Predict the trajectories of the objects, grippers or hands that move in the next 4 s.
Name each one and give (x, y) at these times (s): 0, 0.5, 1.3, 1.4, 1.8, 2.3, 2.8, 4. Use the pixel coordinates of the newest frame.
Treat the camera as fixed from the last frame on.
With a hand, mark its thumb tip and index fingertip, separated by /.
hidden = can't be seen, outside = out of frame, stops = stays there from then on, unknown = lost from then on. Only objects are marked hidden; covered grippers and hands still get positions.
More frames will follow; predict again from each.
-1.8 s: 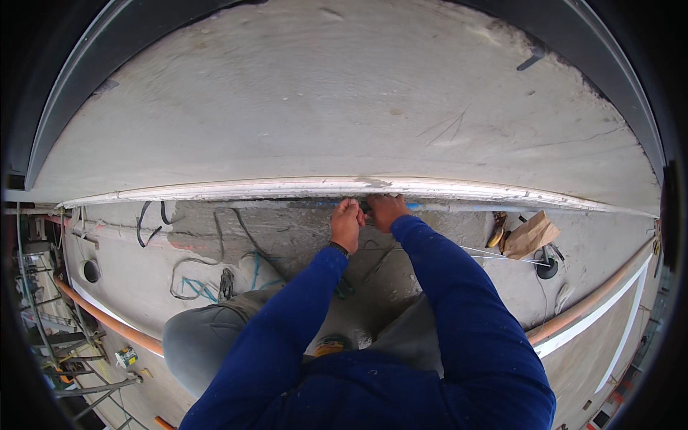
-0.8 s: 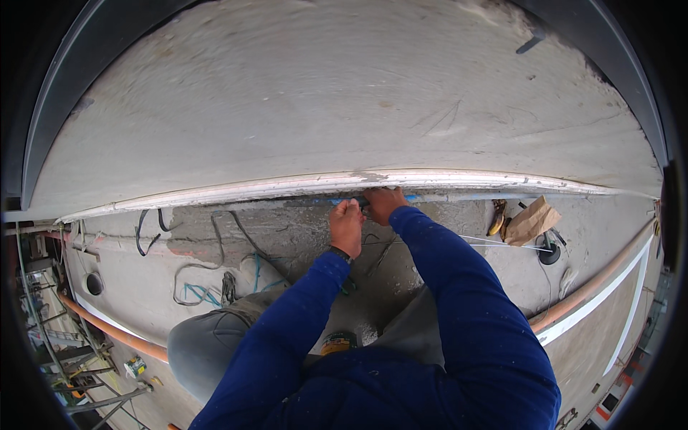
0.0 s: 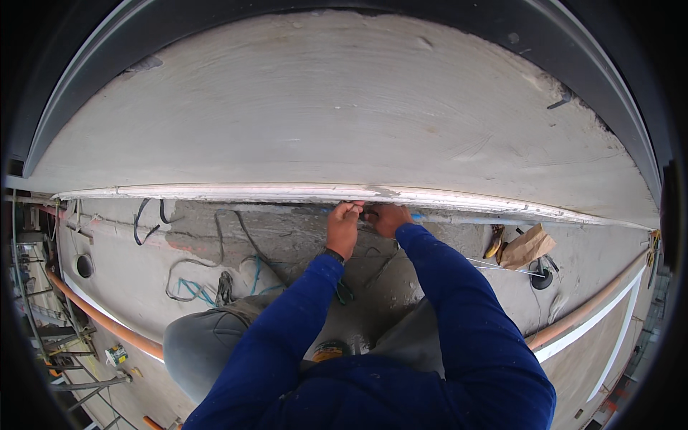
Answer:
black rubber tie strip: (365, 213) (359, 213) (377, 216) (377, 217) (379, 217) (370, 221) stops
left hand: (356, 207)/(362, 210) (343, 224)/(337, 210) (370, 223)/(373, 211) (370, 223)/(373, 211) (367, 221)/(369, 209) (365, 234)/(360, 225) (367, 224)/(358, 215) (367, 225)/(363, 229)
right hand: (367, 217)/(371, 212) (370, 210)/(375, 214) (374, 220)/(378, 211) (376, 221)/(379, 211) (381, 223)/(376, 210) (380, 224)/(373, 209) (382, 224)/(377, 209) (377, 222)/(372, 209)

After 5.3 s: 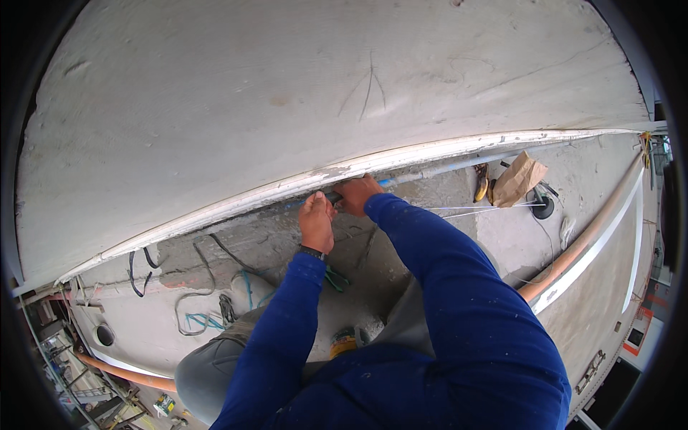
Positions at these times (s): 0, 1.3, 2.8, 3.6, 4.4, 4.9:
left hand: (317, 192)/(324, 205) (332, 217)/(334, 190) (347, 208)/(350, 210) (332, 212)/(336, 216) (315, 191)/(322, 197) (316, 186)/(320, 192)
right hand: (342, 205)/(339, 193) (334, 198)/(342, 191) (343, 204)/(338, 190) (341, 205)/(336, 192) (342, 205)/(339, 195) (362, 200)/(351, 183)

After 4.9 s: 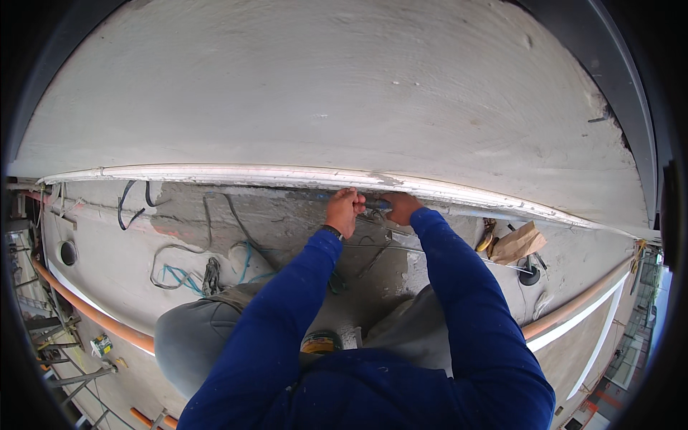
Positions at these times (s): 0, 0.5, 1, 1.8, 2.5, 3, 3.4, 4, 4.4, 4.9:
black rubber tie strip: (371, 204) (371, 203) (367, 202) (361, 211) (367, 213) (370, 214) (367, 216) (370, 216) stops
left hand: (352, 188)/(354, 195) (354, 193)/(354, 198) (355, 193)/(355, 192) (354, 217)/(351, 208) (366, 215)/(369, 214) (369, 214)/(368, 219) (365, 219)/(362, 221) (365, 225)/(362, 222) (363, 226)/(360, 223) (370, 226)/(367, 226)
right hand: (386, 217)/(380, 197) (372, 216)/(377, 198) (361, 209)/(367, 201) (364, 197)/(372, 203) (364, 197)/(375, 204) (380, 217)/(384, 213) (375, 217)/(375, 213) (380, 221)/(383, 218) stops

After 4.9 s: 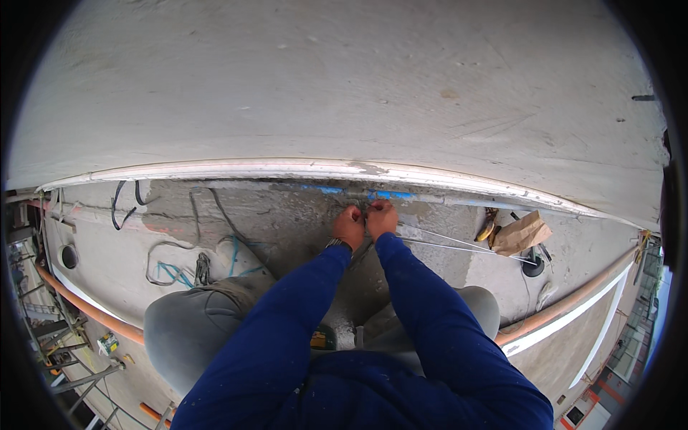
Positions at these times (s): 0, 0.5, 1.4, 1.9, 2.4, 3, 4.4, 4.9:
left hand: (362, 215)/(359, 215) (363, 212)/(364, 216) (359, 204)/(358, 204) (361, 202)/(359, 202) (362, 198)/(360, 199) (356, 212)/(359, 201) (362, 200)/(364, 200) (360, 201)/(361, 202)

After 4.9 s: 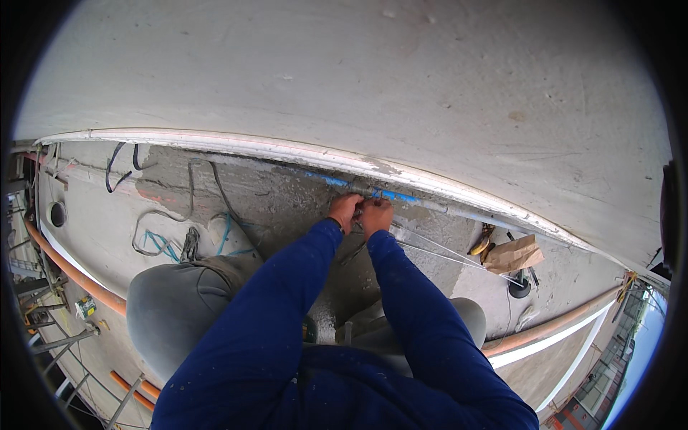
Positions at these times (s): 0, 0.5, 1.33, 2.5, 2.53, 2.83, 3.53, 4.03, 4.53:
black rubber tie strip: (361, 201) (361, 199) (359, 199) (359, 197) (361, 197) (361, 193) (363, 192) (372, 211) (372, 211)
left hand: (360, 197)/(360, 198) (362, 205)/(361, 196) (351, 192)/(352, 193) (350, 193)/(347, 196) (351, 192)/(347, 195) (350, 191)/(344, 194) (339, 187)/(341, 189) (357, 215)/(358, 212) (353, 161)/(348, 149)
right hand: (368, 202)/(365, 202) (367, 199)/(363, 199) (369, 200)/(370, 201) (375, 202)/(376, 204) (375, 202)/(376, 204) (376, 199)/(377, 200) (377, 200)/(376, 198) (411, 208)/(415, 205) (443, 219)/(444, 213)

